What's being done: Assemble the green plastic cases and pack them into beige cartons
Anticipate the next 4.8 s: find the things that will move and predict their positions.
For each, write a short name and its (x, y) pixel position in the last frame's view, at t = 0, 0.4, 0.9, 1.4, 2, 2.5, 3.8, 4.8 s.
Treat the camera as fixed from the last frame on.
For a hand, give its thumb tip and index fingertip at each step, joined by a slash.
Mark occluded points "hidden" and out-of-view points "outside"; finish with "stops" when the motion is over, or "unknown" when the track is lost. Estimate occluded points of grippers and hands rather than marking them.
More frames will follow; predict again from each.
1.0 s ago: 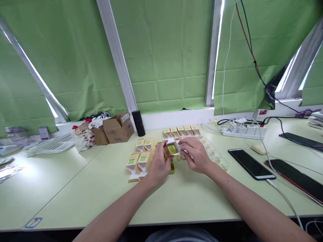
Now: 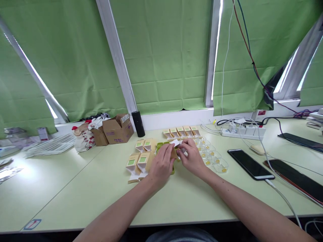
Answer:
beige carton with green label: (173, 149) (171, 148) (171, 145) (162, 141) (162, 140) (163, 140) (171, 138) (171, 139)
green plastic case shell: (175, 149) (177, 149) (182, 146) (186, 156) (185, 168) stops
clear plastic case cover: hidden hidden hidden (187, 162) (186, 174) stops
left hand: (172, 157)/(175, 143) (169, 155)/(172, 142) (167, 154)/(169, 140) (164, 147)/(158, 134) (159, 141)/(159, 138) (160, 142)/(162, 142) (173, 148)/(168, 136) (172, 150)/(168, 137)
right hand: (178, 150)/(177, 150) (179, 146)/(181, 151) (184, 140)/(186, 144) (183, 152)/(188, 153) (185, 166)/(185, 166) (181, 153)/(180, 154) (174, 141)/(174, 140) (173, 146)/(174, 139)

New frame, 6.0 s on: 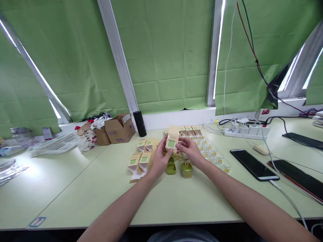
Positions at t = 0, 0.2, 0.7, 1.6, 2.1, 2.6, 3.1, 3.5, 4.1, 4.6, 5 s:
beige carton with green label: (173, 138) (172, 139) (175, 138) (172, 139) (173, 140) (174, 142) (174, 142) (175, 142) (172, 139) (177, 144) (177, 144)
left hand: (174, 148)/(169, 135) (174, 149)/(169, 135) (172, 150)/(170, 137) (170, 146)/(168, 138) (172, 144)/(168, 139) (168, 144)/(167, 142) (167, 147)/(167, 143) (169, 144)/(168, 145) (163, 144)/(165, 143) (167, 151)/(175, 152) (169, 152)/(175, 153)
right hand: (175, 145)/(176, 141) (176, 144)/(177, 140) (178, 141)/(179, 139) (175, 142)/(176, 140) (175, 142)/(177, 138) (175, 142)/(176, 139) (176, 142)/(176, 141) (176, 142)/(176, 140) (176, 144)/(177, 141) (180, 140)/(178, 140) (182, 139)/(180, 140)

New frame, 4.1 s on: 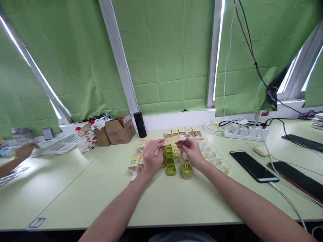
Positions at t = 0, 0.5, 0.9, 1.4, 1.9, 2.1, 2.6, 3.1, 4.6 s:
beige carton with green label: (172, 141) (177, 145) (178, 145) (161, 123) (157, 132) (159, 133) (161, 135) stops
green plastic case shell: (187, 169) (187, 169) (187, 169) (187, 169) (187, 169) (187, 169) (187, 169) (187, 169) (177, 153)
clear plastic case cover: (187, 176) (187, 176) (187, 176) (187, 176) (187, 176) (187, 176) (187, 176) (187, 176) (182, 157)
left hand: (163, 146)/(166, 144) (167, 152)/(175, 153) (169, 153)/(175, 154) (156, 130)/(154, 133) (156, 131)/(154, 133) (158, 133)/(155, 133) (161, 132)/(158, 135) (159, 136)/(158, 136) (180, 157)/(177, 152)
right hand: (176, 145)/(177, 142) (181, 141)/(178, 141) (182, 140)/(180, 141) (178, 143)/(178, 143) (178, 144)/(178, 144) (177, 145)/(177, 144) (177, 145)/(177, 145) (178, 144)/(178, 144) (184, 142)/(182, 143)

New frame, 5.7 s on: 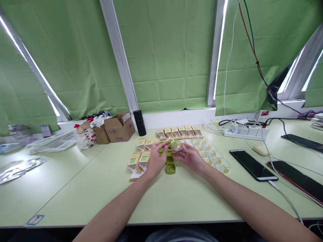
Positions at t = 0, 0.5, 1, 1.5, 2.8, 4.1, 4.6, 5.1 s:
green plastic case shell: (174, 146) (173, 146) (173, 146) (171, 149) (159, 142) (163, 144) (166, 147) (169, 147)
clear plastic case cover: (178, 147) (177, 147) (176, 148) (176, 151) (183, 146) (217, 165) hidden hidden
small white roll insert: hidden hidden hidden hidden (164, 142) (168, 144) (169, 146) (174, 146)
left hand: (167, 145)/(169, 143) (168, 145)/(169, 143) (169, 145)/(169, 144) (168, 147)/(168, 150) (159, 141)/(159, 143) (163, 144)/(161, 145) (165, 147)/(164, 147) (167, 143)/(168, 149)
right hand: (180, 145)/(179, 147) (178, 148)/(180, 142) (174, 152)/(181, 140) (172, 157)/(176, 143) (179, 147)/(179, 147) (218, 166)/(212, 160) (180, 150)/(169, 145) (176, 149)/(173, 143)

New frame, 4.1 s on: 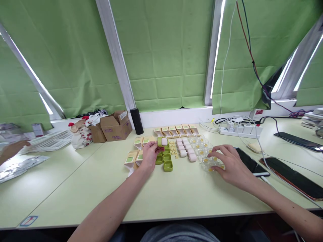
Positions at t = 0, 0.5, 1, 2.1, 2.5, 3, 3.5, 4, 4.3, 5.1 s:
green plastic case shell: (159, 142) (163, 145) (166, 145) (174, 142) (175, 143) (170, 147) stops
small white roll insert: (165, 142) (166, 144) (171, 144) (179, 142) (178, 145) (174, 148) (173, 147) (172, 147) (171, 146) (174, 145)
left hand: (160, 143)/(158, 143) (162, 145)/(161, 145) (164, 142)/(164, 147) (164, 141)/(161, 147) (166, 142)/(164, 144) (170, 147)/(170, 141) (170, 147)/(171, 141) (169, 148)/(171, 142) (169, 148)/(171, 143) (173, 150)/(171, 142)
right hand: (213, 163)/(208, 158) (177, 148)/(166, 143) (173, 147)/(169, 141) (176, 143)/(178, 141) (173, 148)/(180, 142) (171, 153)/(175, 144) (172, 150)/(169, 142) (173, 149)/(168, 143) (173, 149)/(167, 144) (171, 147)/(171, 144)

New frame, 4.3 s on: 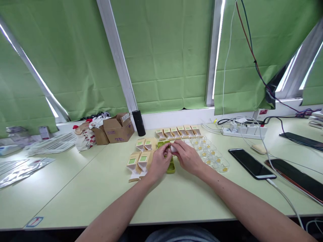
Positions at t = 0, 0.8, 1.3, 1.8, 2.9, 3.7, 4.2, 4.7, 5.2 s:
green plastic case shell: (170, 147) (171, 147) (171, 147) (164, 143) (164, 143) (164, 143) stops
small white roll insert: (174, 148) (176, 147) (179, 142) (185, 138) (186, 138) (185, 159) (186, 159) (186, 159) hidden
left hand: (171, 150)/(173, 145) (176, 152)/(173, 143) (173, 149)/(170, 142) (166, 144)/(162, 138) (164, 144)/(161, 137) (166, 145)/(162, 137) (165, 145)/(162, 138) (165, 144)/(162, 138) (169, 149)/(163, 141)
right hand: (175, 151)/(169, 145) (173, 149)/(173, 146) (178, 141)/(178, 142) (187, 135)/(183, 137) (183, 143)/(185, 135) (191, 161)/(186, 160) (191, 161)/(186, 159) (193, 161)/(188, 160) (179, 154)/(174, 146)

